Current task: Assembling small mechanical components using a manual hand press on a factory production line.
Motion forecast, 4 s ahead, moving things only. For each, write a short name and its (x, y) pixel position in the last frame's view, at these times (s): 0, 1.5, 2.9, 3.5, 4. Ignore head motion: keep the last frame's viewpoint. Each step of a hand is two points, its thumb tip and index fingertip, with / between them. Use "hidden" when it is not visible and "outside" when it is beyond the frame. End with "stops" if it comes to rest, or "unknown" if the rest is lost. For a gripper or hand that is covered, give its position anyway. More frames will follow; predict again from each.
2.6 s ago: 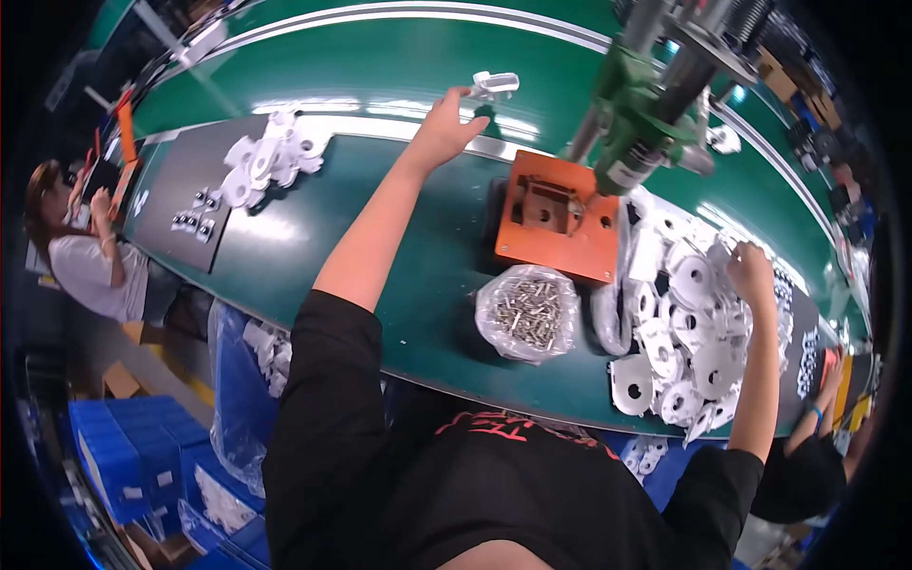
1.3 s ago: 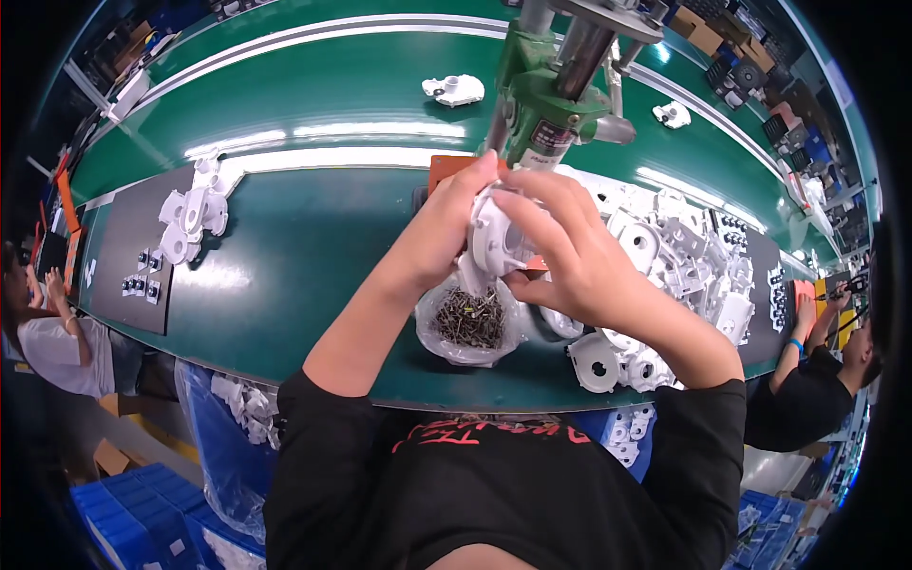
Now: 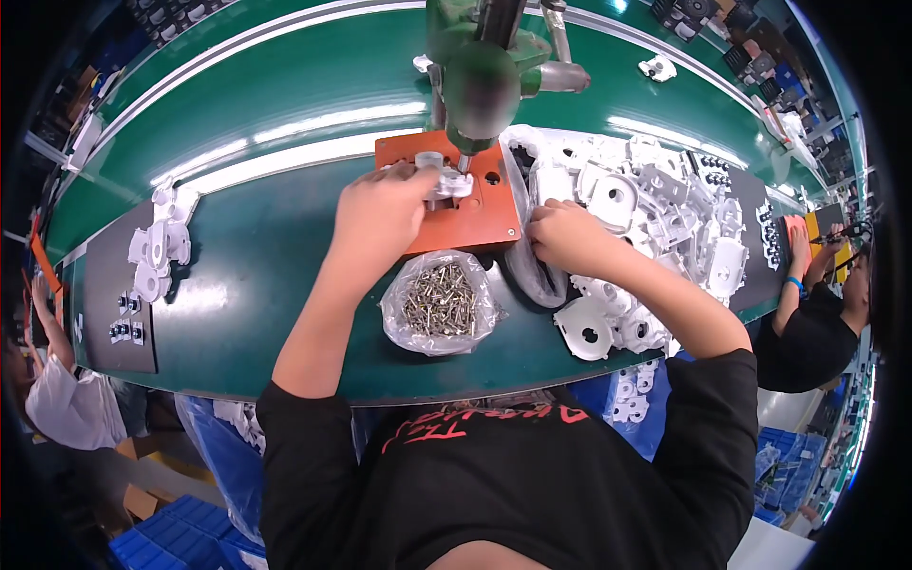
left hand: (415, 197)/(422, 185) (435, 209)/(431, 193) stops
right hand: (546, 247)/(544, 239) (543, 216)/(538, 200) (474, 179)/(477, 176) (475, 207)/(472, 187) (466, 287)/(471, 277)

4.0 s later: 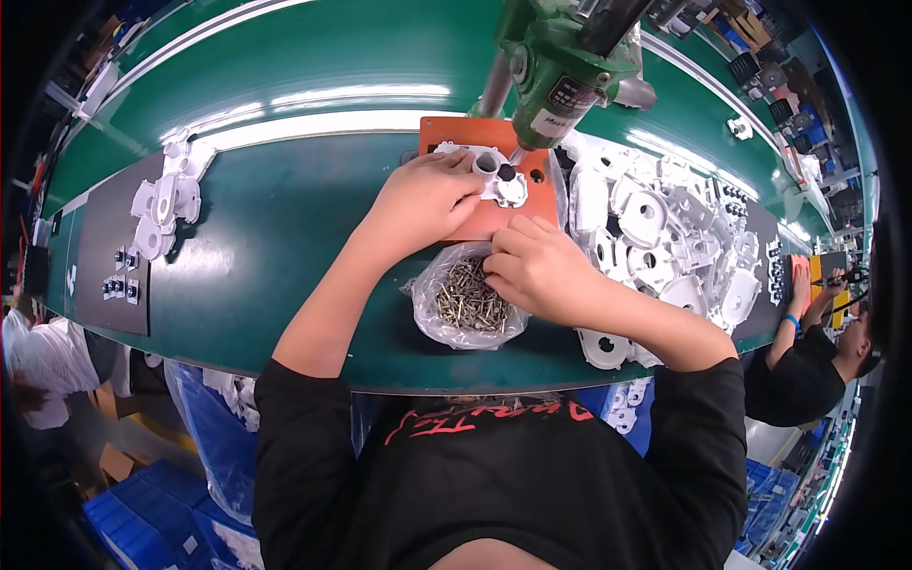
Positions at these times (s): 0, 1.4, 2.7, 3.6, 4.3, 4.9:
right hand: (498, 282)/(505, 273) (526, 172)/(529, 173) (513, 169)/(510, 160) (530, 194)/(510, 169) (531, 204)/(510, 170) (533, 203)/(511, 170)

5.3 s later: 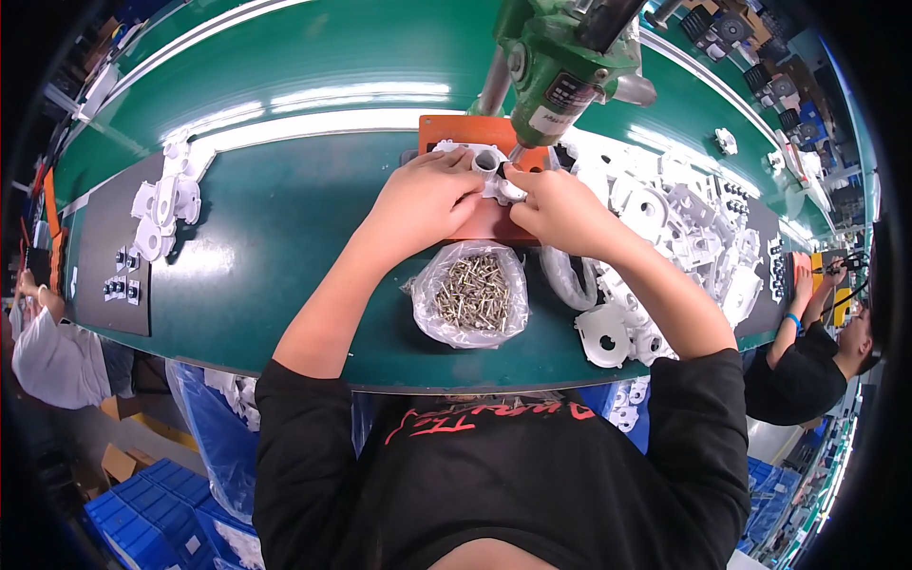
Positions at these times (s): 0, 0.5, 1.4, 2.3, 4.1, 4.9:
white plastic housing assembly: (487, 172) (489, 173) (491, 174) (492, 173) (462, 154) (425, 22)
white plastic housing with socket: hidden hidden hidden hidden (262, 227) (154, 210)
white plastic cover plate: (604, 339) (604, 339) (604, 339) (604, 339) (604, 339) (589, 322)
metal press lever: (637, 40) (637, 40) (637, 40) (637, 40) (625, 9) (622, 36)
left hand: (471, 195)/(471, 185) (474, 195)/(471, 186) (472, 194)/(472, 184) (472, 193)/(473, 183) (471, 149)/(457, 118) (185, 205)/(151, 194)
right hand: (526, 205)/(509, 175) (525, 178)/(511, 169) (607, 154)/(602, 154) (616, 124)/(612, 111) (672, 82)/(648, 56) (599, 349)/(606, 344)

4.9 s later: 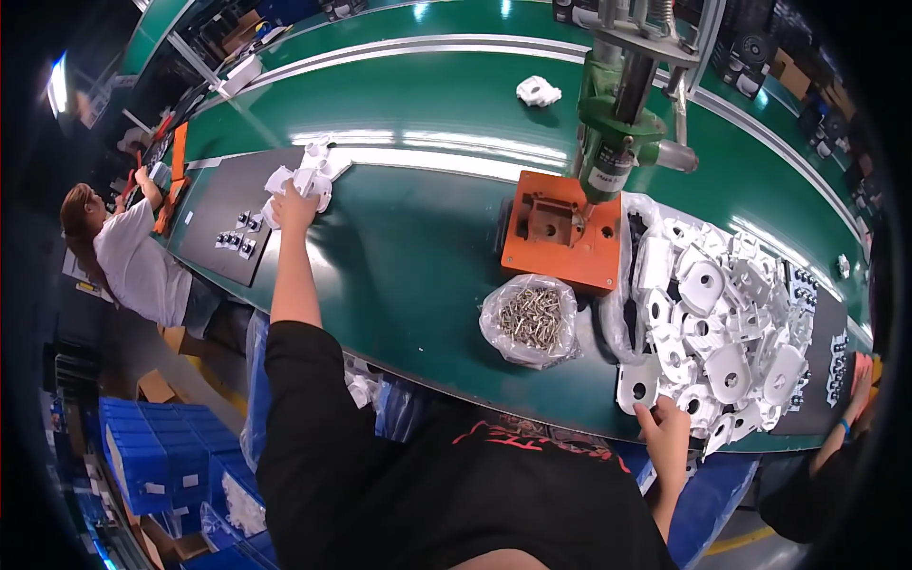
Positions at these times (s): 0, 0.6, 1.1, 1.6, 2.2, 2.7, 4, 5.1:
white plastic housing with socket: (289, 190) (280, 188) (533, 272) (612, 334) (637, 339) (646, 315) (584, 236) (527, 226)
white plastic cover plate: (638, 386) (678, 392) (658, 346) (609, 328) (616, 330) (622, 308) (579, 237) (582, 239)
left hand: (317, 196)/(288, 177) (273, 194)/(270, 188) (489, 276)/(511, 263) (600, 324)/(600, 291) (603, 327)/(617, 303) (599, 344)/(610, 298) (558, 244)/(552, 235) (550, 245)/(558, 234)
right hand: (639, 412)/(648, 411) (707, 391)/(710, 379) (643, 374)/(671, 296) (627, 330)/(616, 281) (641, 305)/(609, 293) (660, 290)/(625, 275) (642, 226)/(642, 223) (561, 278)/(571, 270)

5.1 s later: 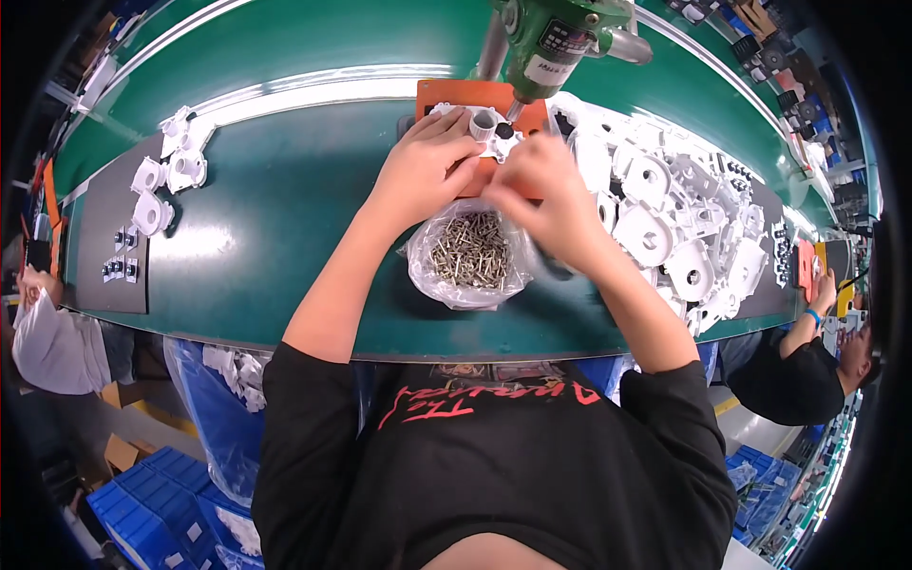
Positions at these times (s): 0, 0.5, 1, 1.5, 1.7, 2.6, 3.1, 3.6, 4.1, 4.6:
white plastic housing with socket: (483, 130) (486, 129) (479, 128) (480, 127) (482, 128) (492, 119) (478, 121) (487, 122) (470, 134) (357, 18)
white plastic cover plate: (503, 145) (510, 146) (504, 144) (505, 145) (508, 146) (518, 140) (504, 141) (510, 141) (488, 137) (361, 20)
metal press lever: (631, 14) (631, 14) (631, 14) hidden hidden outside (660, 145) outside hidden hidden
left hand: (470, 158)/(476, 143) (471, 156)/(478, 143) (469, 156)/(474, 142) (471, 157)/(477, 143) (474, 158)/(480, 142) (501, 160)/(504, 151) (465, 160)/(467, 148) (470, 161)/(461, 114) (478, 129)/(473, 91) (335, 62)/(330, 57)
right hand: (495, 195)/(505, 182) (460, 257)/(462, 244) (499, 189)/(496, 187) (520, 116)/(515, 121) (514, 121)/(516, 124) unknown

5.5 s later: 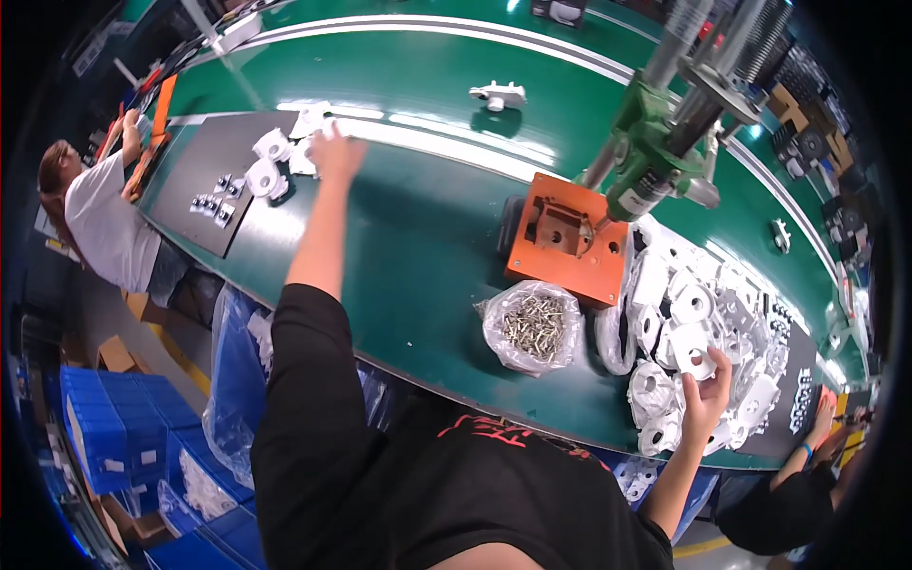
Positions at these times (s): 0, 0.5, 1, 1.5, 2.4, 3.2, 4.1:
white plastic housing with socket: (272, 147) (305, 165) (636, 295) (638, 288) (638, 320) (657, 294) (641, 288)
white plastic cover plate: (694, 353) (651, 337) (636, 301) (632, 302) (643, 326) (662, 292) (641, 290)
left hand: (358, 141)/(335, 120) (309, 154)/(306, 151) (608, 256)/(604, 257) (618, 272)/(617, 271) (636, 289)/(625, 274) (636, 295)/(622, 280) (628, 263)/(622, 268)
right hand: (685, 376)/(707, 349) (648, 361)/(672, 312) (594, 332)/(638, 255) (631, 322)/(619, 260) (635, 326)/(623, 297) (680, 299)/(650, 284) (662, 279)/(634, 297)

